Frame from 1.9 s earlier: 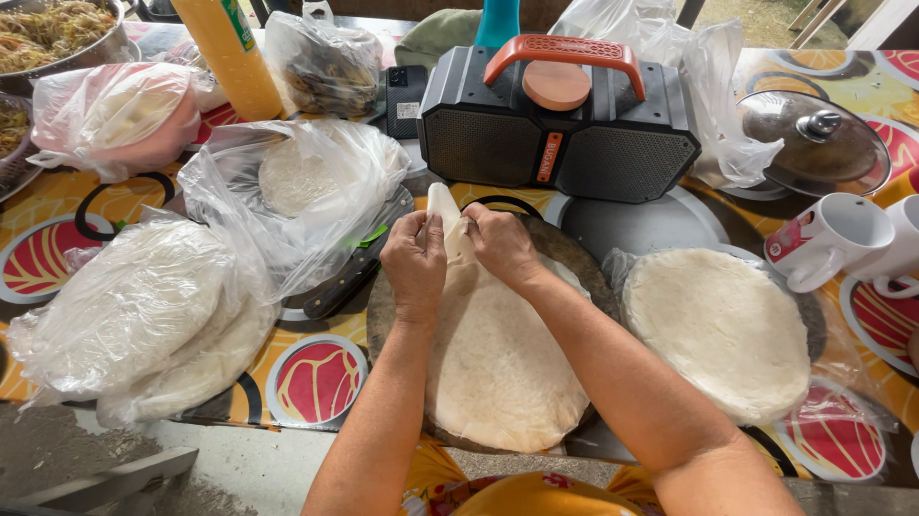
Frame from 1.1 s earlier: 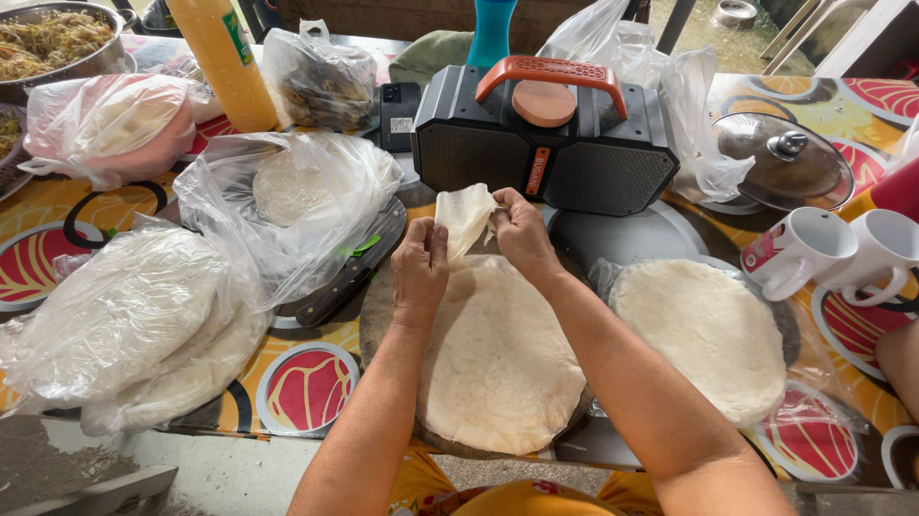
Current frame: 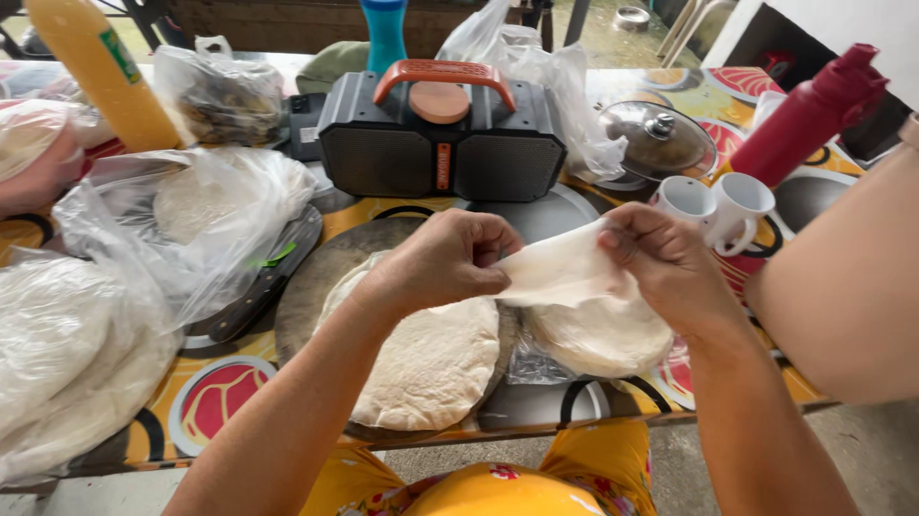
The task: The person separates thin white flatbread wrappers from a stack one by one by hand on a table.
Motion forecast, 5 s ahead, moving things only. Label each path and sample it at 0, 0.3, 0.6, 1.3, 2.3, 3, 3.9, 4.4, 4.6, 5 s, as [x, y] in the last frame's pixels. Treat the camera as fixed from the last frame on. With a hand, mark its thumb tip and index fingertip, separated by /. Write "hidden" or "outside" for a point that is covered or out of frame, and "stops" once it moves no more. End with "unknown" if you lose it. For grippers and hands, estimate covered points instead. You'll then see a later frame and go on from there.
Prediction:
thin white flatbread wrapper: [563, 272] [617, 317] [630, 323] [610, 273] [573, 292] stops
thin white flatbread wrapper: [424, 351] [424, 351] [424, 351] [424, 351] [424, 351] [402, 331] [402, 336] [395, 333] [402, 331] [423, 331]
left hand: [503, 283]/[512, 267] [586, 316]/[598, 248] [599, 320]/[599, 302] [570, 242]/[576, 249] [345, 354]/[338, 342] [403, 434]/[415, 431] [427, 424]/[428, 433] [395, 396]/[392, 375] [395, 408]/[384, 379] [388, 397]/[361, 350]
right hand: [603, 240]/[593, 232] [646, 269]/[625, 266] [682, 260]/[664, 257] [677, 272]/[672, 261] [508, 383]/[510, 361] [454, 387]/[456, 380] [444, 371]/[447, 368] [408, 399]/[413, 392] [401, 418]/[393, 374] [466, 298]/[458, 300]

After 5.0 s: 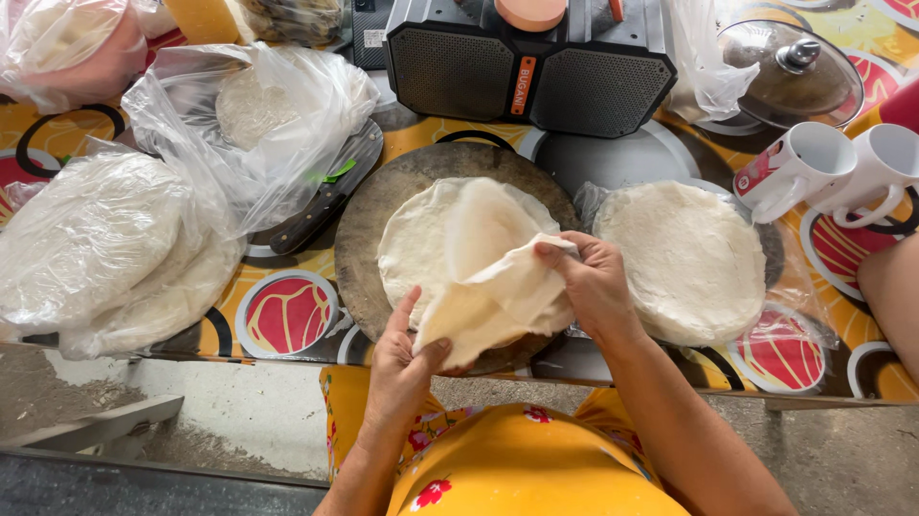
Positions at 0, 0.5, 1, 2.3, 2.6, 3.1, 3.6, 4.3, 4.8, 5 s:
thin white flatbread wrapper: [491, 280] [495, 268] [537, 269] [752, 304] [539, 227] [519, 265] [525, 274] [522, 288] [555, 327] [554, 335]
thin white flatbread wrapper: hidden [486, 360] [450, 320] [445, 263] [440, 256] stops
left hand: [447, 341]/[422, 289] [458, 290]/[453, 293] [415, 281]/[423, 277] [388, 250]/[345, 220] [415, 263]/[401, 225] [434, 302]/[414, 258] [438, 339]/[444, 331] [489, 370]/[505, 379] [471, 359]/[485, 365] [472, 365]/[484, 373]
right hand: [541, 250]/[532, 251] [473, 337]/[488, 261] [578, 207]/[571, 209] [787, 190]/[777, 186] [659, 142]/[644, 153] [599, 305]/[590, 300] [596, 333]/[587, 316] [579, 363]/[567, 343] [628, 393]/[611, 369] [627, 400]/[608, 373]

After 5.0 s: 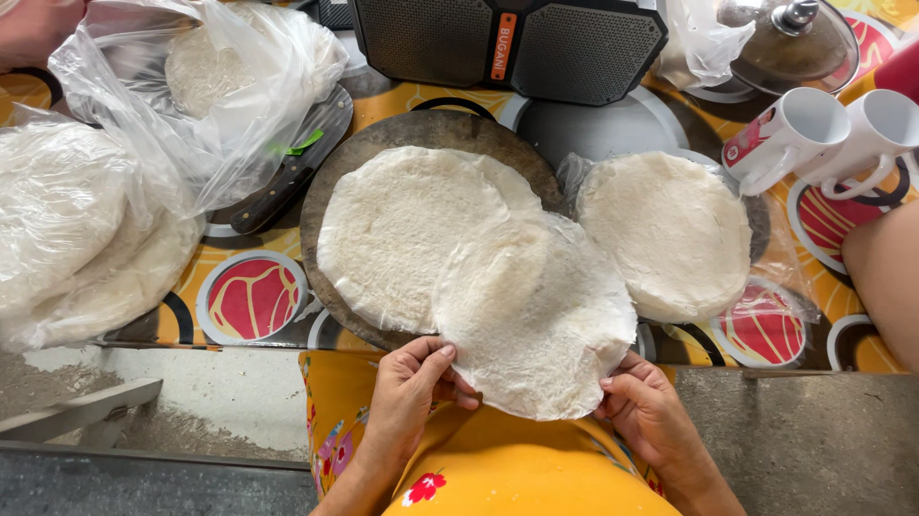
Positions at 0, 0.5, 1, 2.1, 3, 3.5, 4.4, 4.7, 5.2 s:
thin white flatbread wrapper: [533, 314] [504, 331] [468, 312] [456, 281] [462, 280] [462, 276] [459, 276] [462, 273] [461, 284]
left hand: [448, 347]/[461, 354] [420, 349]/[427, 345] [434, 280]/[442, 288] [430, 357]/[423, 354] [445, 382]/[458, 385] [439, 375]/[452, 375] [445, 372]/[448, 376] [441, 374]/[443, 387] [430, 385]/[439, 396]
right hand: [606, 378]/[588, 351] [559, 387]/[543, 387] [509, 307]/[524, 196] [549, 343]/[533, 326] [524, 367]/[512, 355] [472, 372]/[475, 352] [455, 344]/[460, 338] [459, 356]/[464, 350] [577, 314]/[562, 316]

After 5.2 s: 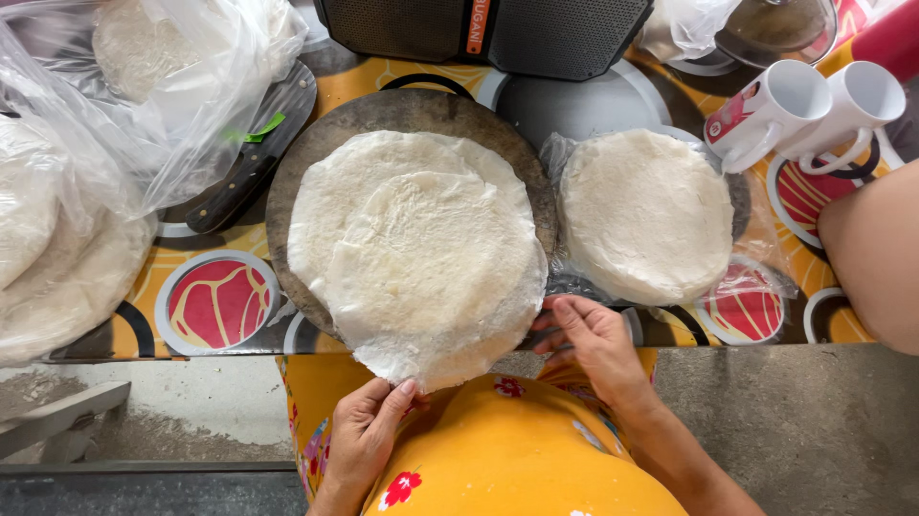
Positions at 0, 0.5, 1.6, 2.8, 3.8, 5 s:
thin white flatbread wrapper: [437, 278] [420, 285] [417, 286] [409, 304] [475, 268] [429, 324]
left hand: [408, 388]/[419, 398] [340, 371]/[356, 366] [322, 357]/[334, 360] [336, 362]/[331, 335] [455, 371]/[456, 350] [339, 397]/[353, 358]
right hand: [561, 304]/[545, 307] [521, 332]/[509, 335] [539, 319]/[525, 323] [527, 327]/[517, 327] [597, 297]/[522, 303] [539, 331]/[521, 335]

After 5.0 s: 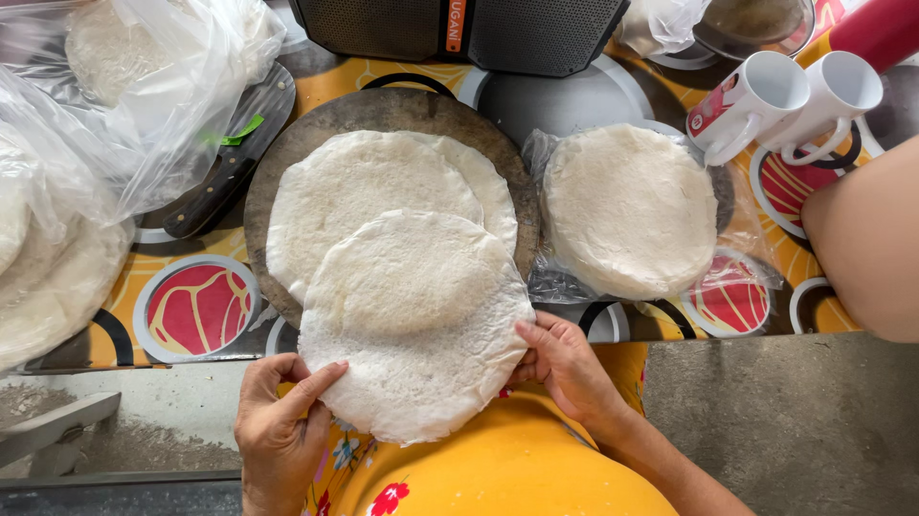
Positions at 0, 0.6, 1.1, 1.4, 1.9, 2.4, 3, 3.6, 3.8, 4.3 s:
thin white flatbread wrapper: [414, 324] [394, 316] [398, 273] [386, 270] stops
left hand: [324, 399]/[336, 360] [275, 341]/[304, 301] [374, 297]/[375, 273] [466, 352]/[459, 336] [463, 343]/[457, 339] [467, 345]/[463, 338] [472, 338]/[466, 330] [477, 333]/[469, 322] [484, 331]/[477, 322] [471, 319]/[462, 317]
right hand: [523, 329]/[506, 332] [512, 324]/[498, 328] [493, 335]/[482, 345] [496, 340]/[481, 341] [480, 347]/[476, 343] [479, 348]/[475, 344] [481, 343]/[471, 337] [503, 322]/[489, 321] stops

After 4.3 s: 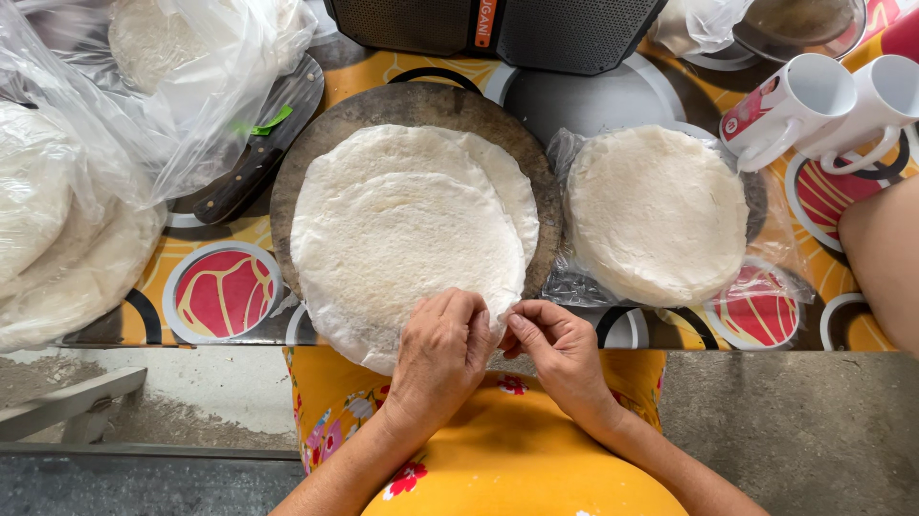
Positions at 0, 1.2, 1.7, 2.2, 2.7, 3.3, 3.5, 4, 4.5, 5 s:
left hand: [489, 316]/[480, 314] [518, 331]/[488, 305] [496, 302]/[480, 308] [492, 303]/[478, 311] [486, 304]/[481, 281] [502, 309]/[489, 282] [482, 290]/[477, 286] [483, 297]/[478, 294] [483, 297]/[478, 294] [491, 290]/[469, 262]
right hand: [514, 324]/[503, 318] [512, 323]/[498, 323] [513, 322]/[499, 322] [508, 303]/[500, 306] [505, 304]/[499, 300] [506, 293]/[494, 291] [502, 295]/[494, 293] [486, 291]/[493, 277] [494, 273]/[495, 250] [484, 279]/[476, 268]

